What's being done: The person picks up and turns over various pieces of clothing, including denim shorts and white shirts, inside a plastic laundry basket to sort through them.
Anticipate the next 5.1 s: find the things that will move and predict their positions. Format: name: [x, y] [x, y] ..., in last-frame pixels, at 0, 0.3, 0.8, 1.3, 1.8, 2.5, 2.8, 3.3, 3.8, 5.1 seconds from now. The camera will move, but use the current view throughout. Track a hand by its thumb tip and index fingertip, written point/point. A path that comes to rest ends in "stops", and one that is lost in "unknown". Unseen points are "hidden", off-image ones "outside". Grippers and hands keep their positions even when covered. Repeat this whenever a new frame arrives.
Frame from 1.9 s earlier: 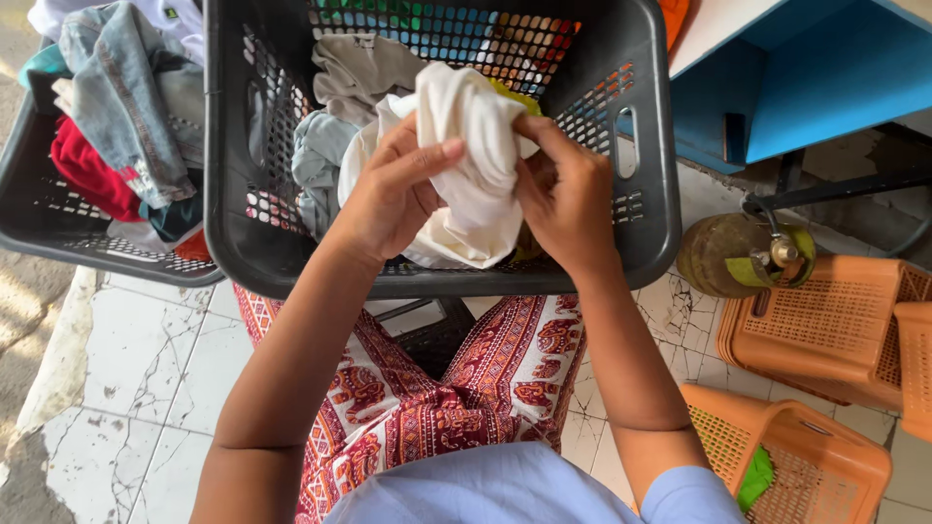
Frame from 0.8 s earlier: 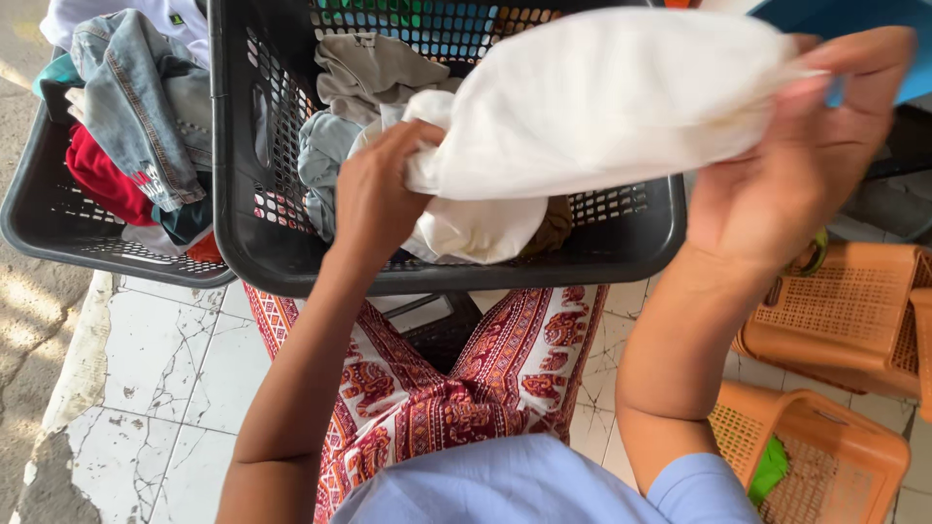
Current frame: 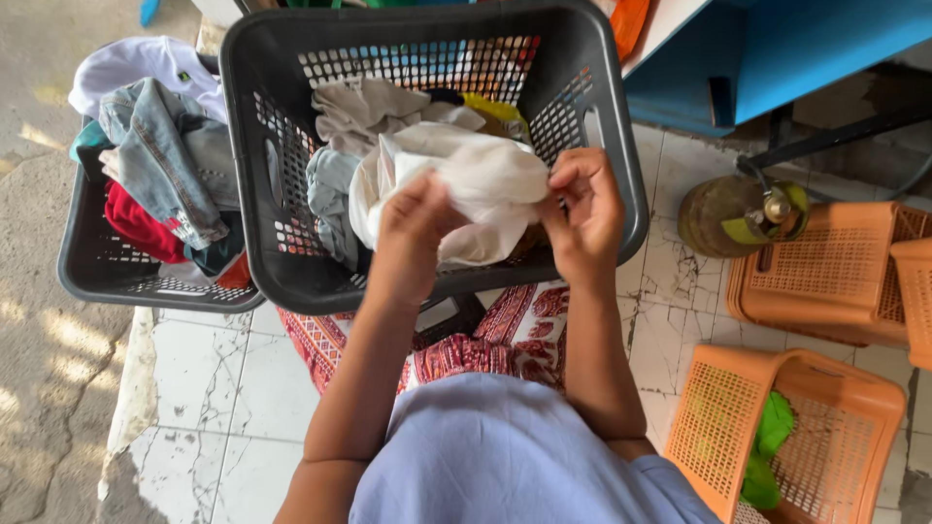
white shirt: [459, 186] [459, 190] [466, 188] [454, 186] [486, 183] [457, 177] [453, 173] [451, 184] [444, 181] [439, 174]
left hand: [445, 184]/[469, 180] [430, 168]/[447, 159] [464, 191]/[479, 186] [436, 189]/[450, 140] [431, 187]/[433, 163] [490, 200]/[499, 200] [415, 160]/[444, 151] [453, 201]/[459, 167] [435, 206]/[450, 162] [457, 196]/[437, 215]
right hand: [529, 198]/[561, 186] [522, 209]/[540, 187] [561, 166]/[544, 187] [487, 222]/[521, 193] [617, 196]/[604, 207] [544, 203]/[542, 220] [511, 143]/[508, 158] [546, 148]/[529, 155] [501, 174]/[523, 150] [522, 191]/[525, 200]

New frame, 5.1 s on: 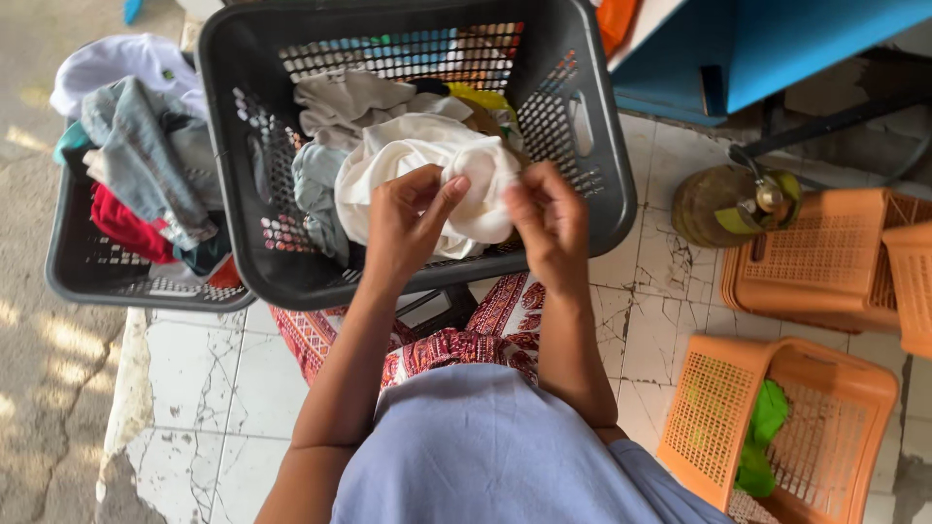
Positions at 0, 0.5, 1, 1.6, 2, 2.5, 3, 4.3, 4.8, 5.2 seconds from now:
white shirt: [434, 175] [436, 180] [493, 198] [460, 172] [507, 153] [628, 161] [437, 194] [484, 169] [521, 176] [462, 168]
left hand: [452, 197]/[432, 216] [460, 196]/[466, 196] [480, 228]/[490, 209] [441, 139]/[417, 111] [468, 209]/[415, 78] [507, 166]/[505, 136] [544, 67]/[512, 37] unknown
right hand: [515, 193]/[519, 202] [493, 202]/[503, 185] [780, 244]/[796, 191] [656, 175]/[748, 140] [603, 145]/[604, 124] [841, 137]/[855, 84] [496, 158]/[521, 124] [608, 99]/[613, 129] [606, 80]/[673, 58] [532, 140]/[547, 146]

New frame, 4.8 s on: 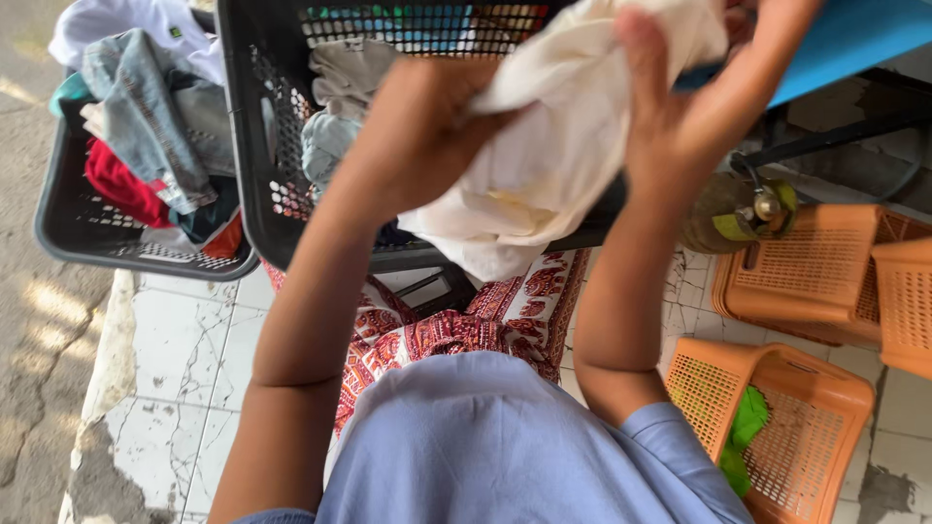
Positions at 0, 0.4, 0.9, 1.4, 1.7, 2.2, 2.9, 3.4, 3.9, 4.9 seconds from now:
white shirt: [539, 146] [474, 140] [518, 172] [459, 161] [448, 191] [528, 128] [494, 154] [498, 162] [477, 167] [497, 164]
left hand: [526, 113]/[507, 97] outside/[394, 4] [507, 137]/[473, 110] [486, 87]/[458, 130] [464, 85]/[445, 127] [536, 261]/[470, 201] [451, 135]/[463, 138] [457, 161]/[439, 155] [412, 127]/[436, 144] [500, 224]/[493, 151]
right hand: [637, 45]/[705, 27] [545, 117]/[559, 125] [634, 74]/[630, 104] [479, 164]/[470, 144] [448, 206]/[440, 199] [700, 80]/[694, 74] [560, 128]/[574, 85] [596, 150]/[591, 154] [544, 136]/[556, 137] [521, 187]/[513, 159]

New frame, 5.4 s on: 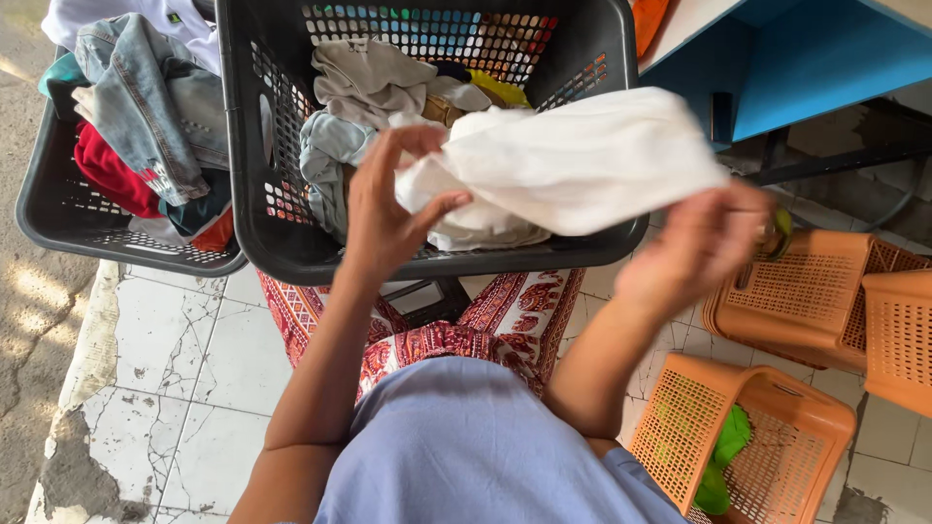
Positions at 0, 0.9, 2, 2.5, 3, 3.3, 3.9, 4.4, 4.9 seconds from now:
white shirt: [539, 167] [486, 195] [471, 176] [487, 177] [495, 177] [461, 179] [468, 157] [479, 179] [473, 181]
left hand: [465, 199]/[437, 147] [429, 180]/[440, 177] [483, 215]/[481, 171] [483, 200]/[466, 156] [361, 144]/[348, 125] [492, 173]/[494, 162] [404, 110]/[439, 102] [463, 177]/[468, 152] [430, 168]/[470, 145]
right hand: [707, 194]/[698, 199] [531, 181]/[540, 181] [468, 203]/[473, 176] [545, 187]/[543, 159] [720, 169]/[715, 174] [523, 171]/[535, 159] [496, 172]/[504, 167] [563, 154]/[538, 155] [540, 140]/[518, 156]

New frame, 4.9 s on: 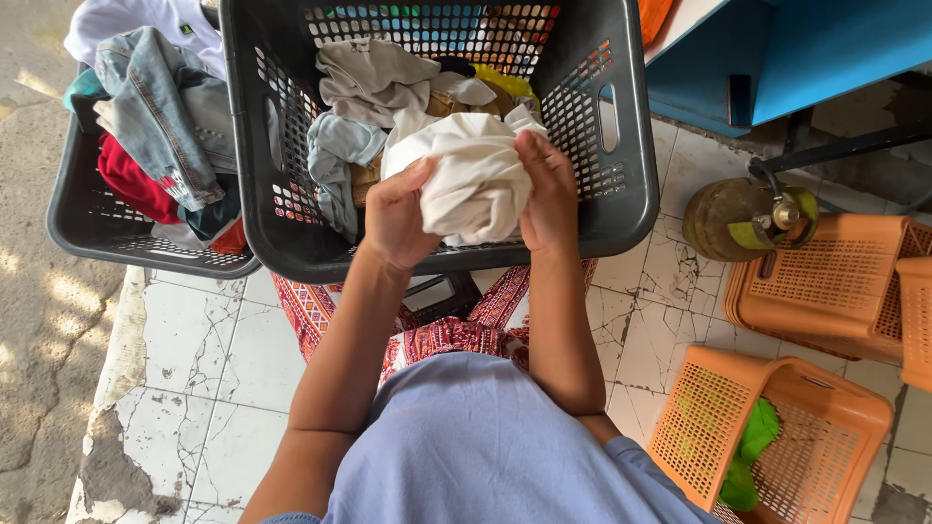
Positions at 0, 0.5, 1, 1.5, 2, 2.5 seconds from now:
white shirt: [469, 175] [474, 164] [520, 197] [526, 148] [515, 123] [444, 153]
left hand: [423, 164]/[464, 139] [470, 210]/[454, 126] [434, 193]/[434, 185] [507, 152]/[472, 71] [269, 61]/[273, 49] [478, 239]/[484, 219]
right hand: [534, 130]/[514, 147] [534, 184]/[541, 183] outside [595, 136]/[612, 96] outside [483, 191]/[484, 176]

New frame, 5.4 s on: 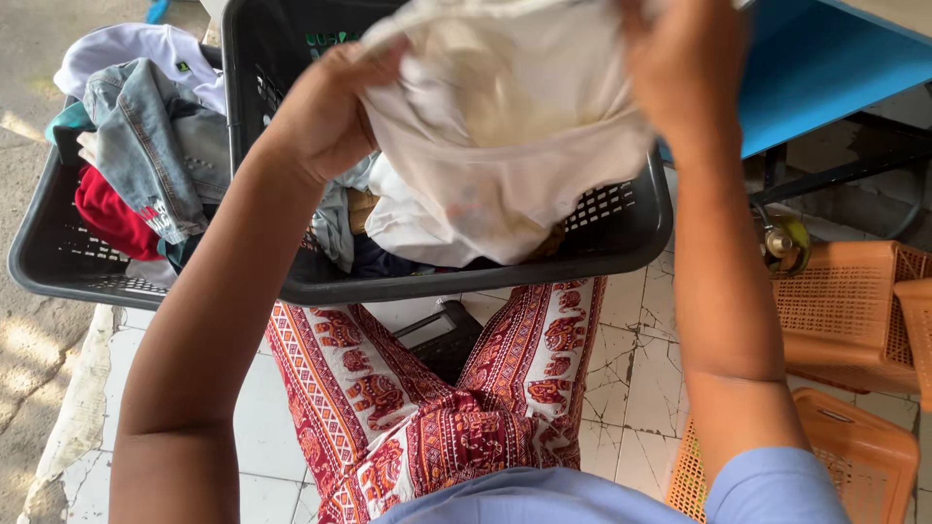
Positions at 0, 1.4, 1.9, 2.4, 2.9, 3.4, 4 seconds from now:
white shirt: [502, 131] [507, 124] [533, 120] [520, 125] [481, 133] [461, 135] [468, 174]
left hand: [409, 50]/[434, 47] [510, 124]/[453, 71] [466, 59]/[451, 76] [457, 105]/[469, 96] [439, 61]/[459, 45] [410, 57]/[424, 39] [469, 118]/[468, 73]
right hand: [620, 7]/outside outside outside [611, 32]/[616, 11] [530, 97]/[563, 65] [487, 132]/[485, 124] [439, 156]/[439, 144]

